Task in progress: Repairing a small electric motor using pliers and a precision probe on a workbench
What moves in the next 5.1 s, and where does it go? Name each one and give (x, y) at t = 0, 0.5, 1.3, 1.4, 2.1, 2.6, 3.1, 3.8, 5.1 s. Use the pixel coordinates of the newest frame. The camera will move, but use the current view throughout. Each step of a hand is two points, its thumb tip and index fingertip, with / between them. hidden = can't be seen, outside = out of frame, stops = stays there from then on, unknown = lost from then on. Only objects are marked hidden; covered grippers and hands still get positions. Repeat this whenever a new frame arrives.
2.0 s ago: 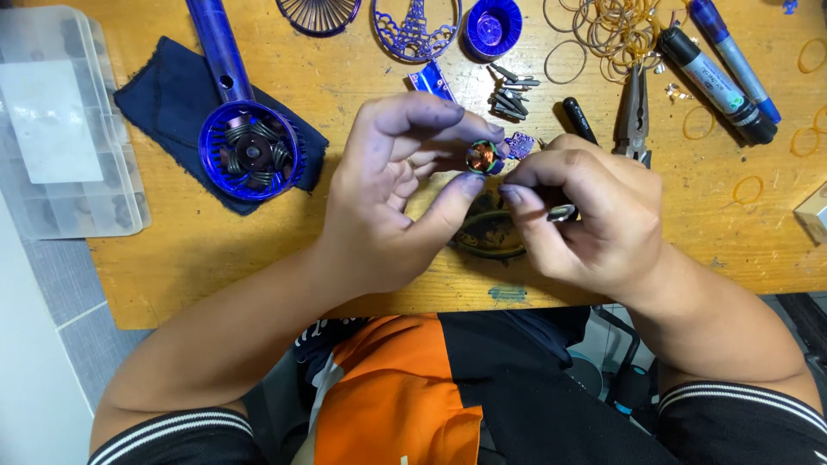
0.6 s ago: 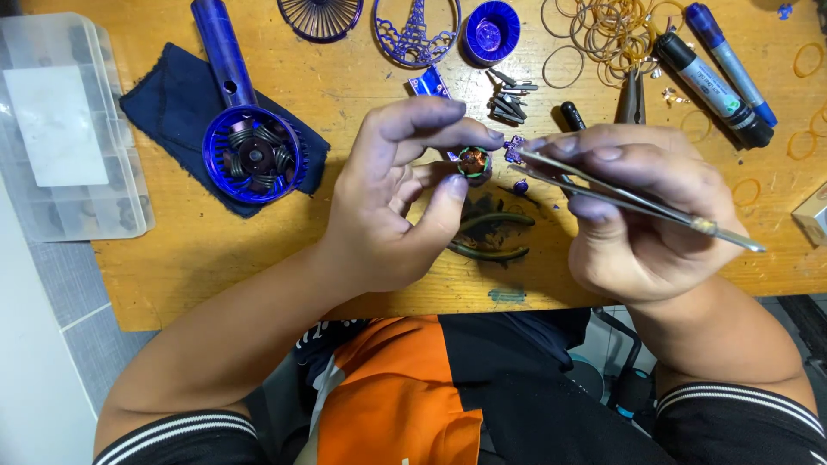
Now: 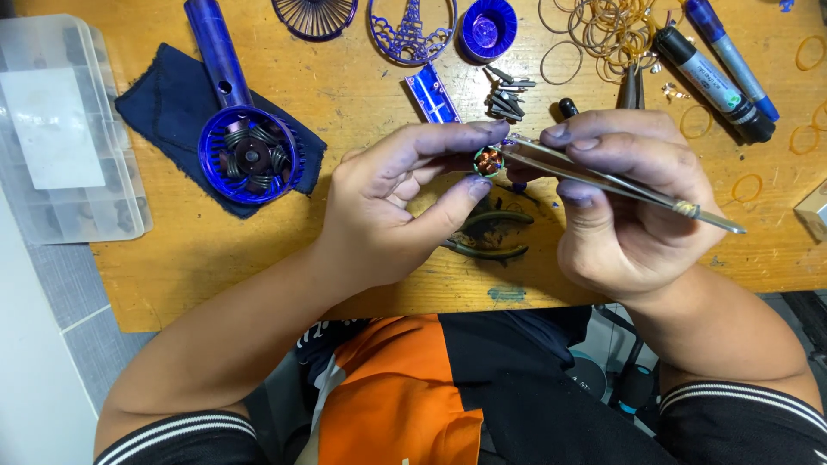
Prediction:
small motor with copper windings: (487, 160) (486, 158) (487, 160) (488, 162) (474, 144) (460, 132) (467, 120) (432, 162) (410, 178)
metal tweezers: (620, 186) (614, 201) (611, 210) (615, 206) (640, 194) (646, 189) (673, 172) (719, 124) (574, 154)
left hand: (482, 188)/(486, 136) (474, 169)/(493, 131) (473, 170)/(494, 136) (478, 181)/(498, 139) (469, 174)/(479, 121) (468, 161)/(449, 120) (461, 147)/(476, 95) (480, 169)/(486, 158) (470, 173)/(476, 172)
right hand: (577, 178)/(590, 152) (563, 188)/(568, 168) (563, 183)/(559, 179) (563, 180)/(562, 176) (582, 178)/(587, 170) (587, 178)/(583, 176) (620, 164)/(618, 157) (677, 119)/(670, 105) (560, 172)/(548, 135)

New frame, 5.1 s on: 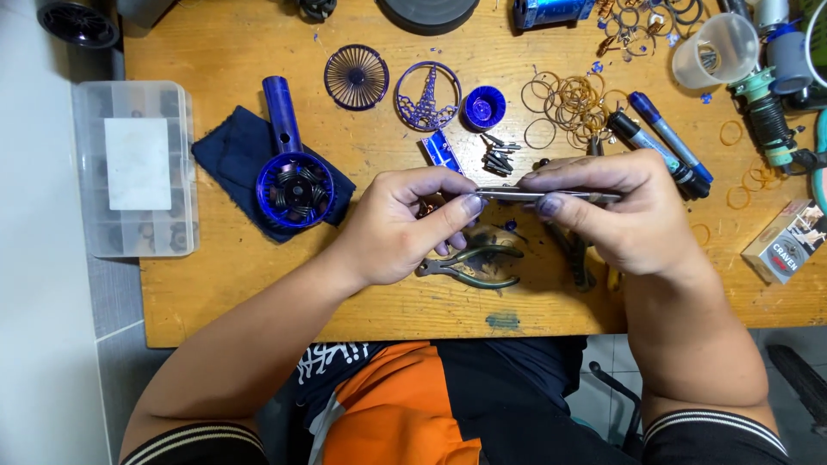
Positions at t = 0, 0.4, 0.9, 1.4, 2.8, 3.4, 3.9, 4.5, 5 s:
metal tweezers: (553, 195) (530, 203) (513, 206) (500, 192) hidden (490, 198) (500, 191) (492, 202) (496, 247)
left hand: (475, 204)/(479, 206) (479, 214)/(485, 213) (477, 216)/(481, 218) (477, 217)/(473, 216) (454, 208)/(458, 217) (455, 213)/(469, 211) (454, 211)/(467, 209) (448, 214)/(461, 210) (458, 214)/(485, 216)
right hand: (544, 209)/(533, 181) (528, 215)/(531, 197) (505, 207)/(512, 206) (509, 195)/(519, 193) (511, 228)/(518, 239) (536, 202)/(518, 197) (511, 197)/(519, 192) (531, 213)/(512, 200) (515, 241)/(517, 245)

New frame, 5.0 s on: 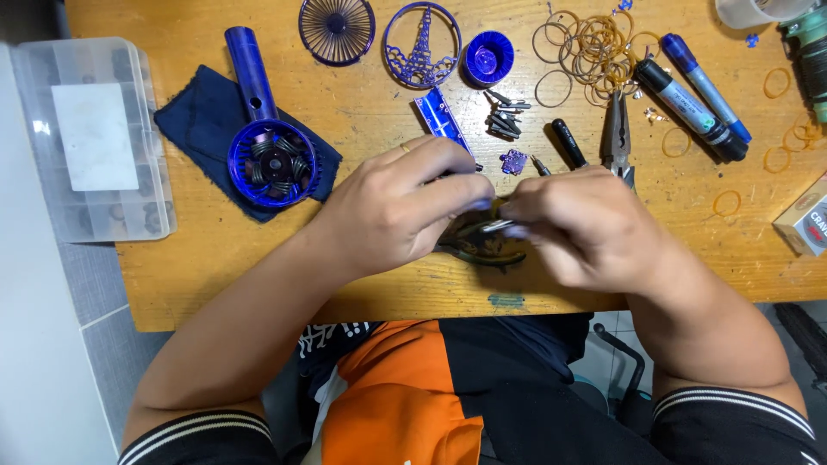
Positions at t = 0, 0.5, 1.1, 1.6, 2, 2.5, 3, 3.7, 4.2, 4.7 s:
metal tweezers: (499, 226) hidden hidden (495, 166) (495, 226) (501, 163) (498, 180) (503, 152) (498, 156) (473, 219)
left hand: (455, 189)/(485, 191) (454, 200)/(468, 195) (463, 200)/(467, 186) (461, 194)/(474, 179) (462, 208)/(482, 207) (484, 186)/(488, 191) (483, 187)/(457, 218) (479, 194)/(488, 192) (471, 195)/(481, 201) (466, 178)/(474, 182)
right hand: (520, 218)/(523, 224) (529, 193)/(517, 194) (531, 188)/(528, 207) (519, 175)/(518, 175) (505, 230)/(512, 229) (506, 170)/(516, 169) (500, 183)/(491, 181) (520, 159)/(525, 164) (518, 161)/(524, 173) (494, 217)/(487, 223)

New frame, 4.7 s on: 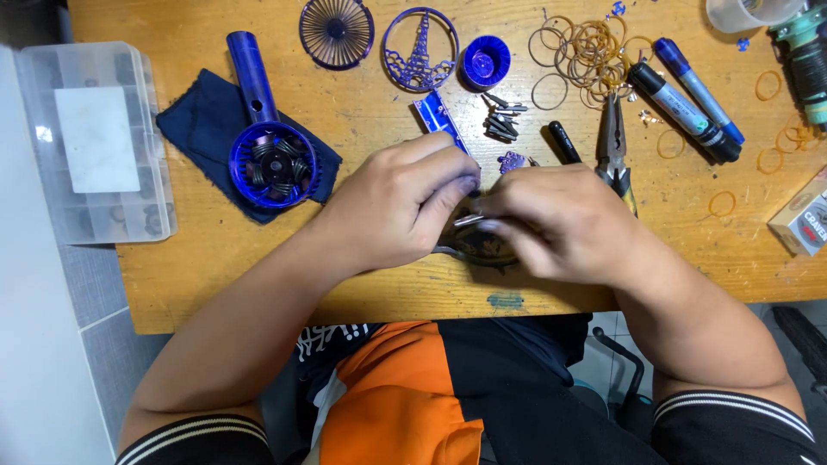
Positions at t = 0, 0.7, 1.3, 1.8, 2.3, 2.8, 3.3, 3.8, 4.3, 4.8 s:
metal tweezers: (472, 220) (494, 167) (492, 217) hidden hidden hidden (503, 164) (479, 226) (497, 211) (508, 159)
left hand: (465, 179)/(473, 183) (474, 203)/(475, 212) (473, 198)/(476, 206) (468, 201)/(464, 214) (476, 202)/(469, 217) (468, 195)/(468, 219) (474, 198)/(464, 220) (471, 198)/(459, 213) (469, 198)/(460, 217) (478, 210)/(476, 226)
right hand: (492, 218)/(486, 223) (519, 174)/(517, 176) (509, 215)/(506, 217) (517, 204)/(511, 202) (509, 201)/(502, 200) (525, 200)/(507, 202) (513, 173)/(514, 166) (509, 225)/(502, 231) (511, 209)/(506, 216) (527, 171)/(527, 166)

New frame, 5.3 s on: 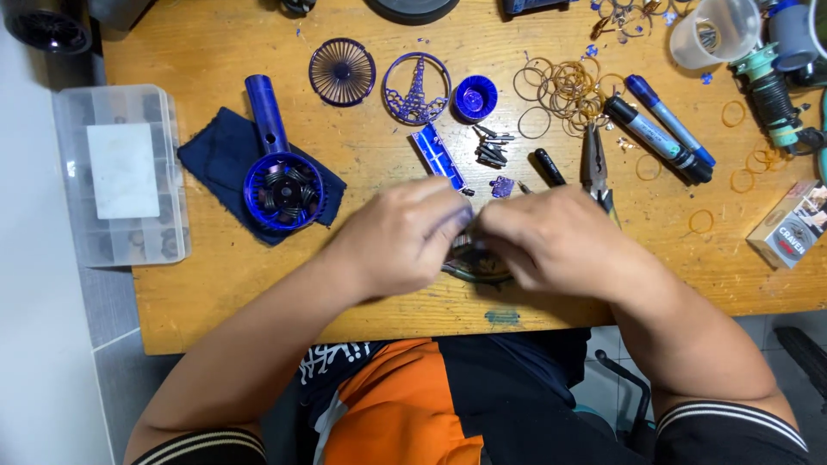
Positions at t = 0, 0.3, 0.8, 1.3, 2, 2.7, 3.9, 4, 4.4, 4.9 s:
metal tweezers: (465, 242) (469, 247) (476, 257) (481, 194) (466, 243) hidden (521, 176) (472, 196) (466, 277) (471, 264)
right hand: (502, 236)/(490, 239) (504, 210)/(505, 210) (501, 256)/(502, 259) (502, 207)/(500, 197) (500, 241)/(495, 243) (514, 203)/(512, 205) (524, 184)/(517, 175) (504, 208)/(498, 202) (492, 272)/(485, 278) (510, 189)/(512, 178)

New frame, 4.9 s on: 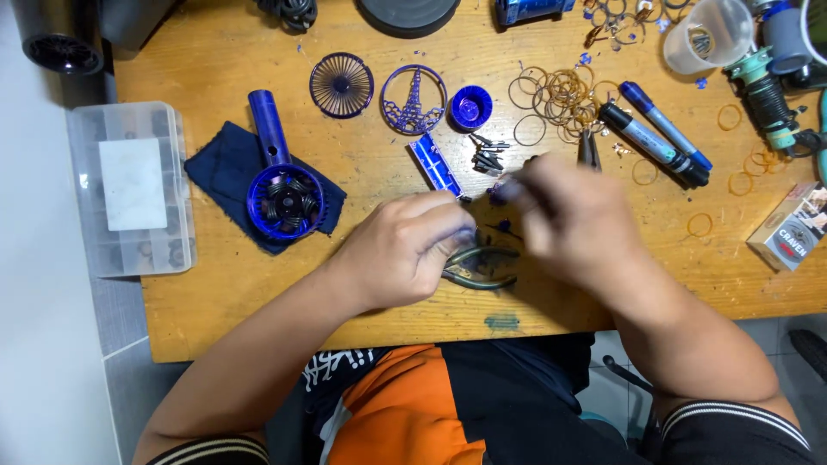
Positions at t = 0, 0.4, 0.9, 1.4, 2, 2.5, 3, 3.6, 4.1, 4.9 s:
metal tweezers: (469, 270) (472, 260) (517, 177) (464, 273) (496, 194) (490, 201) (488, 209) (487, 197) (479, 205) hidden
right hand: (507, 196)/(508, 184) (497, 255)/(478, 265) (517, 187)/(512, 174) (478, 267)/(482, 279) (504, 207)/(505, 194) (504, 204)/(484, 201) (488, 214)/(485, 210) (498, 199)/(482, 206) (488, 210)/(485, 212) (513, 212)/(497, 210)

